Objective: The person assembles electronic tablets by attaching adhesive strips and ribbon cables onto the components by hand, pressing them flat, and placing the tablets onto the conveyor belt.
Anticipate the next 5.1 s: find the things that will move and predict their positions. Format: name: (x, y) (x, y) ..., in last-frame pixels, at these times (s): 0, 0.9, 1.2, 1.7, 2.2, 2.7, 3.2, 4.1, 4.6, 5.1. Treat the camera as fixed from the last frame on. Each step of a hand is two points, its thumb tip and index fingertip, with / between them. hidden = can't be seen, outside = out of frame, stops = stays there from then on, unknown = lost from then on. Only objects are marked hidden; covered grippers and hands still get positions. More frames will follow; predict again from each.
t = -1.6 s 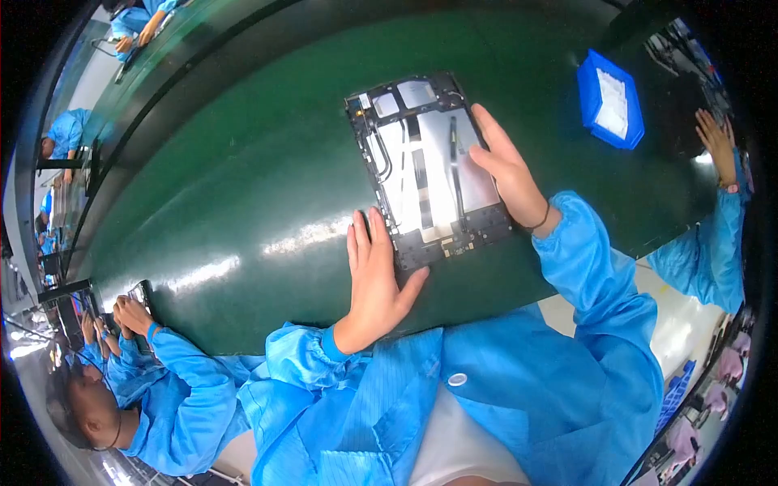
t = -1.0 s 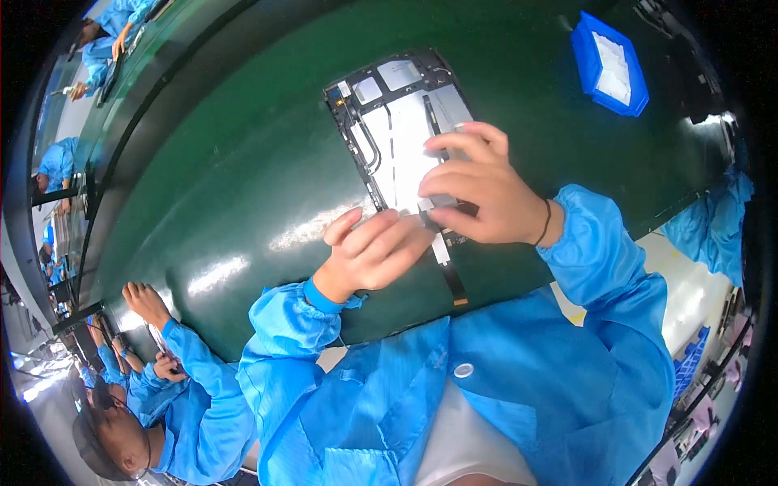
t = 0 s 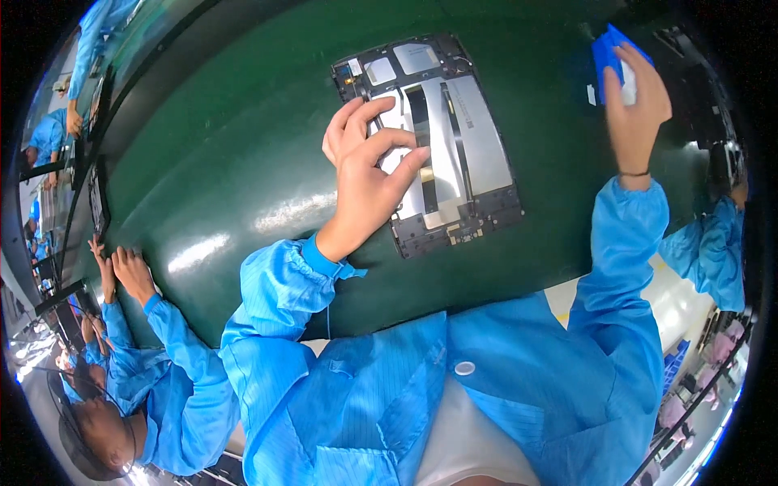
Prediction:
left hand: (423, 158)/(411, 147) (403, 151)/(406, 136) (410, 153)/(415, 142) (413, 158)/(415, 146) (457, 183)/(453, 172) (448, 235)/(467, 227) (454, 221)/(464, 220) (465, 176)/(457, 174) (459, 167)/(448, 160) (464, 167)/(455, 157)
right hand: (611, 62)/(616, 47) (573, 83)/(565, 60) (595, 87)/(590, 66) (587, 76)/(589, 76) (652, 72)/(658, 71) (483, 204)/(480, 185) (481, 216)/(476, 200) (658, 78)/(661, 74) (496, 216)/(491, 204) (494, 219)/(489, 207)

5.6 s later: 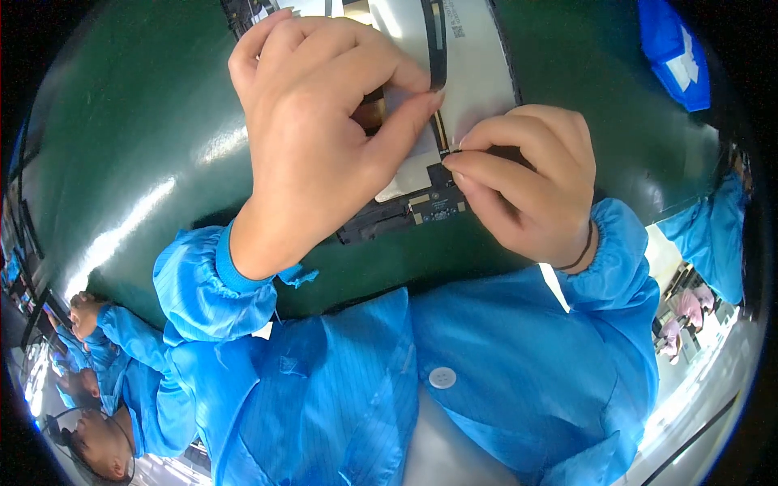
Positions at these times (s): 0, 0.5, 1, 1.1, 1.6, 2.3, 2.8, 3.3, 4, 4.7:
opened tablet with ribbon cables: (389, 85) (389, 85) (389, 85) (389, 85) (357, 49) hidden hidden hidden hidden hidden
left hand: (420, 97)/(407, 81) (411, 102)/(402, 90) (412, 85)/(394, 56) (407, 82)/(391, 48) (316, 80)/(220, 25) (205, 55)/(183, 23) (298, 8)/outside outside outside (483, 132)/(400, 25)
right hand: (473, 172)/(462, 163) (465, 171)/(463, 162) (461, 177)/(449, 161) (461, 183)/(447, 161) (468, 93)/(467, 6) unknown

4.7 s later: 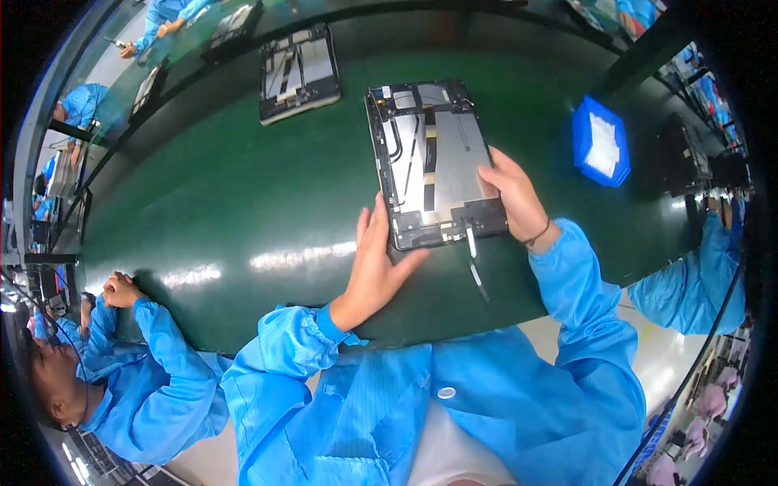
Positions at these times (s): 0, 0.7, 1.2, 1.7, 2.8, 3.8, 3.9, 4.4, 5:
opened tablet with ribbon cables: (435, 164) (457, 172) stops
left hand: (422, 257)/(377, 194) (432, 204)/(430, 201) (428, 248)/(441, 246) (444, 189)/(440, 183) (459, 208)/(468, 199) (476, 243)/(494, 241) (475, 242)/(493, 242) (470, 250)/(487, 250) (467, 259)/(484, 261)
right hand: (481, 165)/(468, 145) (481, 199)/(470, 180) (454, 212)/(456, 207) (605, 137)/(609, 130) (492, 238)/(483, 231) (496, 226)/(499, 219) (494, 231)/(497, 222) (490, 243)/(491, 237) (488, 243)/(490, 243)

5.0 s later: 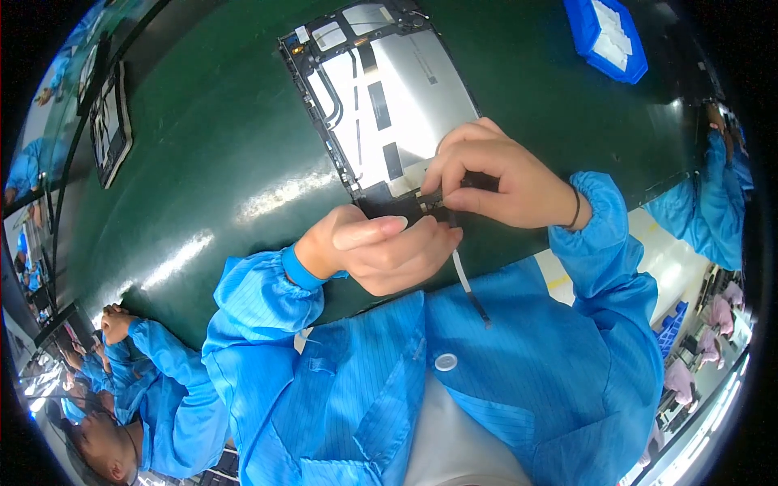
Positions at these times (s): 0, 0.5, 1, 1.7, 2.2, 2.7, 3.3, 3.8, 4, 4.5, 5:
opened tablet with ribbon cables: (383, 103) (383, 103) (383, 103) (383, 103) (383, 103) (383, 103) (383, 103) (383, 103) (372, 91) outside outside
left hand: (423, 228)/(447, 228) (407, 118)/(401, 116) (406, 109)/(396, 107) (418, 112)/(408, 109) (416, 110)/(408, 103) (416, 112)/(405, 107) (402, 102)/(333, 31) (332, 158)/(298, 122) (330, 155)/(314, 121) (313, 129)/(286, 95) (324, 127)/(301, 95)
right hand: (450, 199)/(453, 199) (630, 29)/(635, 23) (471, 177)/(455, 161) (469, 181)/(457, 166) (467, 175)/(456, 161) (464, 179)/(454, 165) (459, 206)/(443, 173) (477, 115)/(480, 67) (459, 120)/(465, 63) outside outside

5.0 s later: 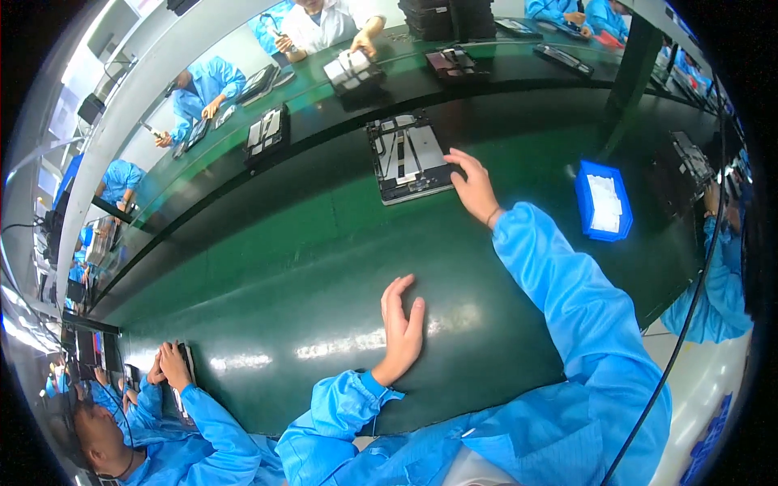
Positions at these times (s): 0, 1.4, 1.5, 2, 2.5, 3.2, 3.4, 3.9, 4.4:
left hand: (420, 302)/(408, 276) (480, 268)/(485, 254) (482, 267)/(487, 253) (495, 261)/(499, 247) (505, 258)/(509, 243) (513, 253)/(516, 239) (515, 251)/(518, 238) (520, 249)/(523, 235) (522, 247)/(526, 234)
right hand: (455, 174)/(449, 156) (488, 256)/(474, 250) (490, 256)/(476, 249) (502, 251)/(487, 243) (510, 248)/(497, 240) (519, 242)/(506, 236) (521, 241)/(508, 234) (525, 239)/(512, 232) (527, 237)/(515, 231)

